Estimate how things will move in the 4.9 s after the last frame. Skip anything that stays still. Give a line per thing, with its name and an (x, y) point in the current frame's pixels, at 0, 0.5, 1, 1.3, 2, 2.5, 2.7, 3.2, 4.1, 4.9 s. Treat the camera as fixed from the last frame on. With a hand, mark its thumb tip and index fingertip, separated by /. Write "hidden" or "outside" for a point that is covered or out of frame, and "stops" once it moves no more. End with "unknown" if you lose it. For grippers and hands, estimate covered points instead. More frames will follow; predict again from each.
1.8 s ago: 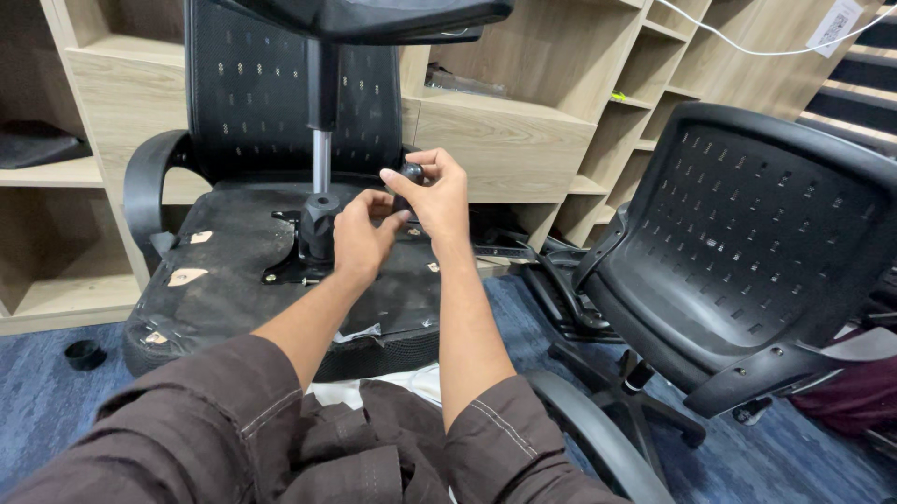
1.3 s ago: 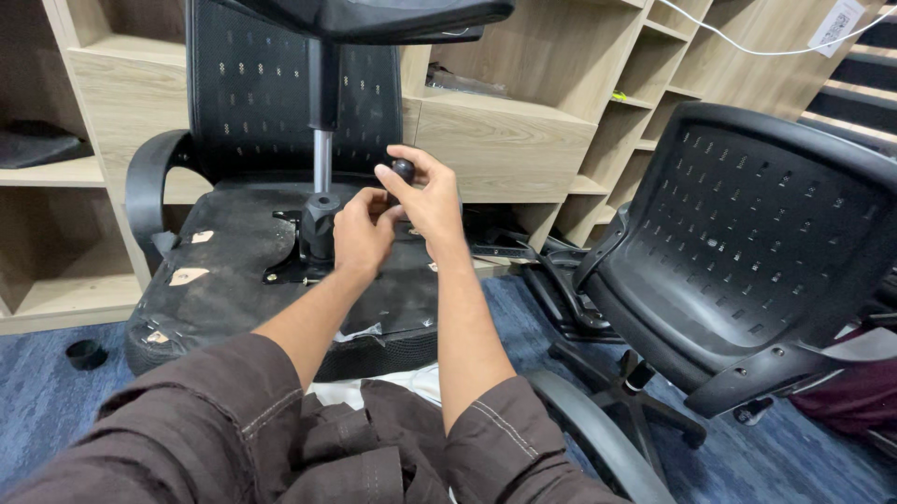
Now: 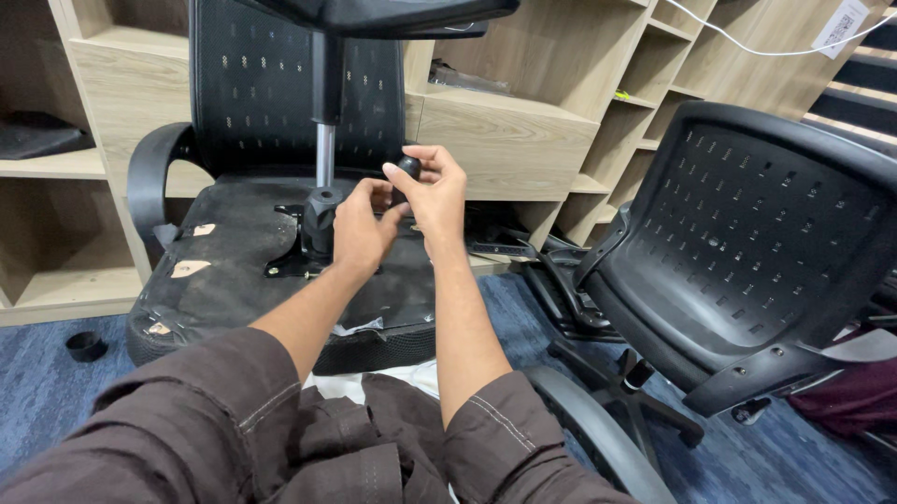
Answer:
right hand: (389, 169)/(404, 151) (393, 171)/(398, 149) (393, 177)/(391, 151) (385, 175)/(397, 149) (384, 177)/(399, 152) (382, 175)/(394, 157) (390, 176)/(389, 151) (393, 178)/(398, 152) (393, 171)/(390, 152) (377, 150)/(403, 150)

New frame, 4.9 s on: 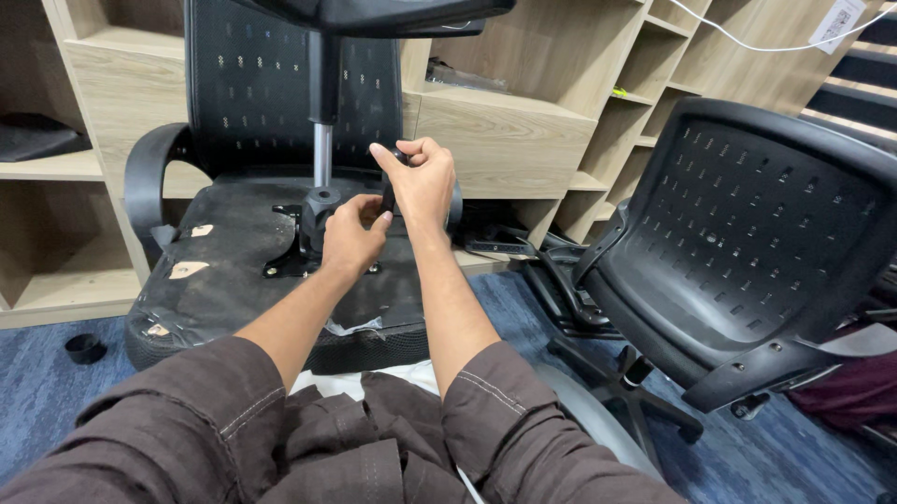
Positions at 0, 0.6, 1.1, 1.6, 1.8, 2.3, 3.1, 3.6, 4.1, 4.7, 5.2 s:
left hand: (387, 216)/(379, 201) (387, 201)/(377, 182) (389, 202)/(380, 187) (389, 212)/(379, 194) (393, 213)/(375, 198) (397, 205)/(381, 187) stops
right hand: (375, 148)/(402, 148) (390, 150)/(385, 137) (391, 152)/(383, 138) (398, 150)/(386, 140) (384, 160)/(386, 148) (389, 155)/(389, 136) (389, 155)/(389, 141) (397, 155)/(394, 135) (395, 155)/(391, 138) (385, 159)/(388, 145) (394, 160)/(394, 142)

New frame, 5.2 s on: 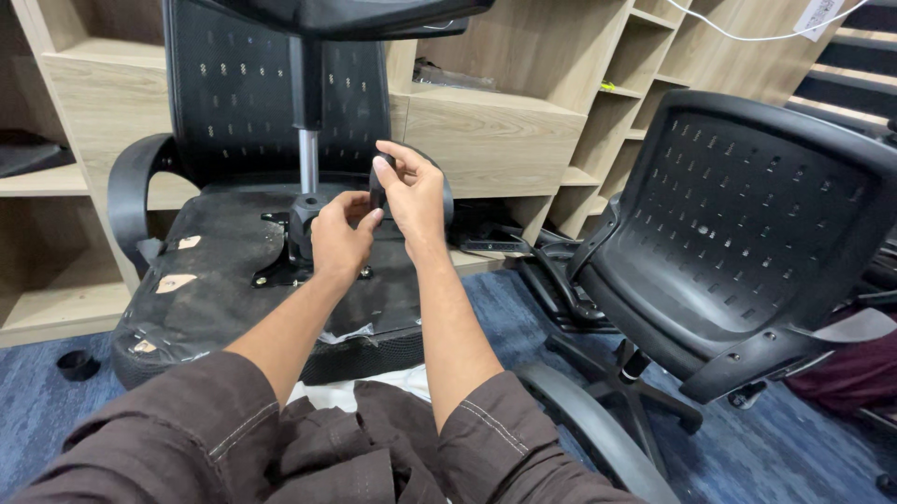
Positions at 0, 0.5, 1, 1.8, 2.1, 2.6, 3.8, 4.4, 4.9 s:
right hand: (378, 164)/(378, 146) (380, 158)/(378, 143) (395, 160)/(397, 140) (381, 162)/(381, 147) stops

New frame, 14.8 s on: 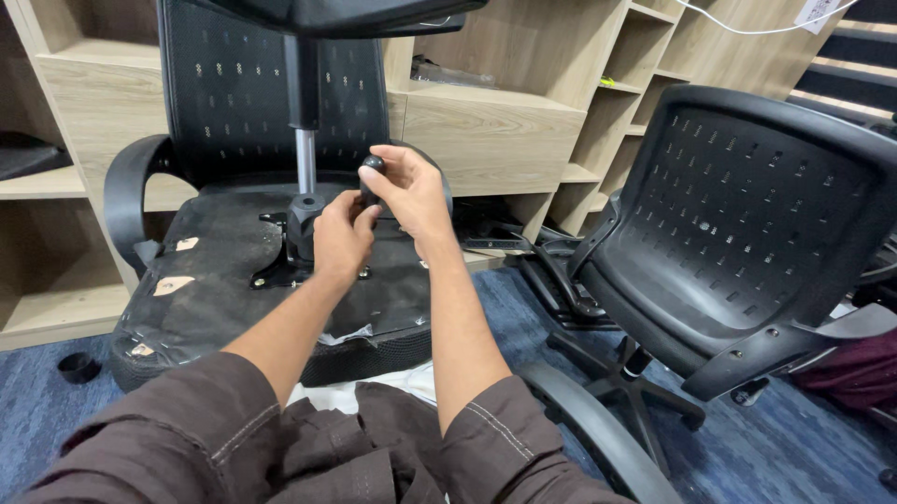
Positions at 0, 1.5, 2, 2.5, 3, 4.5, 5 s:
right hand: (366, 174)/(373, 151) (379, 182)/(372, 155) (377, 173)/(381, 153) (369, 165)/(390, 161) (388, 180)/(384, 152) (388, 172)/(385, 150) (367, 167)/(389, 150)

